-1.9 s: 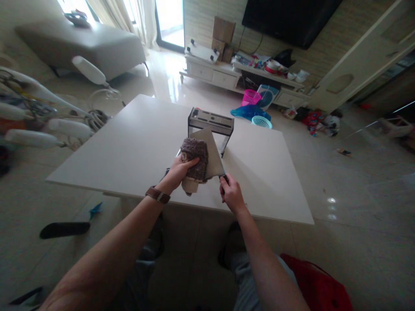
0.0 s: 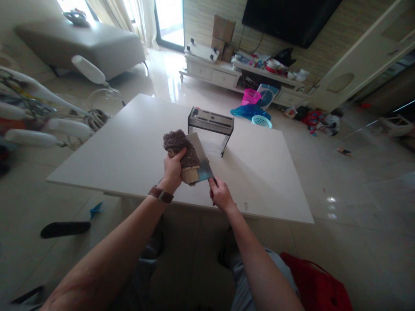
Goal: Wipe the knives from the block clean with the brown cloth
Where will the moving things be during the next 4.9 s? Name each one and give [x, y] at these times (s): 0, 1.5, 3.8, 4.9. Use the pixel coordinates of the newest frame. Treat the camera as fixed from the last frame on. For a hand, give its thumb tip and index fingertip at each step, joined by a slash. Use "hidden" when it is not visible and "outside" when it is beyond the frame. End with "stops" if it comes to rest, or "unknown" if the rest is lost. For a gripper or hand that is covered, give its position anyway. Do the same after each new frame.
steel cleaver with black handle: [201, 161] hidden [203, 165] [216, 150]
fluffy brown cloth: [183, 155] [205, 171] [183, 155] [205, 172]
left hand: [187, 148]/[183, 147] [213, 169]/[209, 163] [188, 149]/[184, 146] [212, 171]/[209, 164]

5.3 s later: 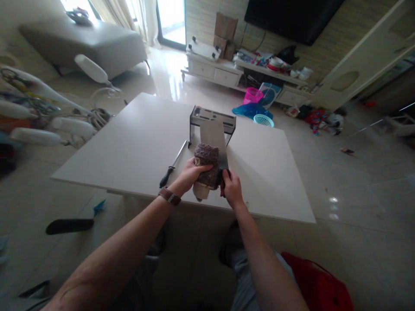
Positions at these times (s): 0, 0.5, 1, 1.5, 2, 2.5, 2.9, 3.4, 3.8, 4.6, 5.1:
steel cleaver with black handle: [217, 146] [214, 146] [209, 152] [208, 159] [202, 165] [205, 163] [216, 146] [218, 145] [218, 145] [210, 156] [201, 163]
fluffy brown cloth: [206, 168] [201, 163] [193, 157] [188, 154] [194, 158] [199, 163] [204, 166] [208, 169] [205, 168] [194, 157] [175, 146]
left hand: [214, 166]/[211, 160] [208, 160]/[204, 154] [199, 153]/[195, 148] [192, 149]/[189, 145] unknown
right hand: [223, 169]/[222, 178] [220, 169]/[221, 179] [217, 173]/[218, 182] [216, 176]/[218, 184] [216, 181]/[219, 189] [216, 178]/[218, 186] [221, 171]/[221, 180] [224, 169]/[224, 179] [225, 169]/[225, 179] [217, 174]/[219, 183] [213, 178]/[216, 187]

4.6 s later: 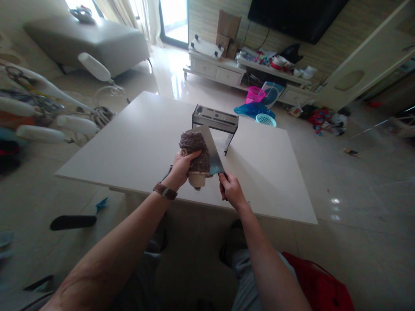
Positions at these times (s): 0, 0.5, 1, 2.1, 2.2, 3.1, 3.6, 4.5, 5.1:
steel cleaver with black handle: [211, 155] [203, 161] [207, 159] [218, 144] [219, 145] [218, 150] [210, 159] [208, 158] [219, 144]
fluffy brown cloth: [195, 155] [177, 145] [185, 146] [207, 165] [209, 168] [201, 161] [191, 151] [190, 151] [208, 166]
left hand: [202, 152]/[198, 147] [179, 138]/[175, 136] [187, 138]/[186, 136] [216, 163]/[212, 156] [218, 165]/[214, 158] [209, 159]/[206, 152] [194, 145]/[191, 142] [194, 145]/[190, 141] [217, 163]/[212, 155]
right hand: [219, 173]/[220, 182] [214, 177]/[217, 186] [217, 176]/[219, 185] [224, 169]/[223, 179] [225, 168]/[223, 178] [226, 170]/[227, 180] [218, 176]/[220, 184] [215, 182]/[216, 183] [218, 178]/[221, 177]

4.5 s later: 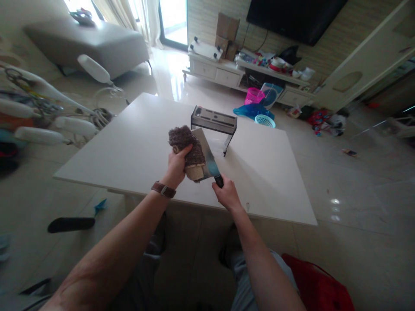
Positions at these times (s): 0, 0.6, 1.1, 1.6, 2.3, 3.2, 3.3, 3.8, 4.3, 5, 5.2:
steel cleaver with black handle: [207, 159] [217, 145] [216, 146] [216, 148] [212, 154] [202, 165] stops
fluffy brown cloth: [189, 152] [207, 166] [206, 172] [204, 173] [198, 163] [177, 147] stops
left hand: [193, 146]/[189, 142] [216, 164]/[211, 156] [215, 173]/[212, 163] [212, 175]/[212, 165] [207, 159]/[203, 153] [180, 141]/[176, 139] [181, 141]/[177, 139] [182, 142]/[178, 140] [180, 142]/[176, 139] [182, 142]/[178, 140] [183, 142]/[179, 140]
right hand: [214, 183]/[215, 184] [217, 179]/[220, 177] [219, 181]/[222, 180] [218, 179]/[222, 180] [214, 180]/[217, 181] [212, 187]/[213, 186] [212, 186]/[212, 184] [213, 187]/[213, 185] [213, 184]/[214, 186] stops

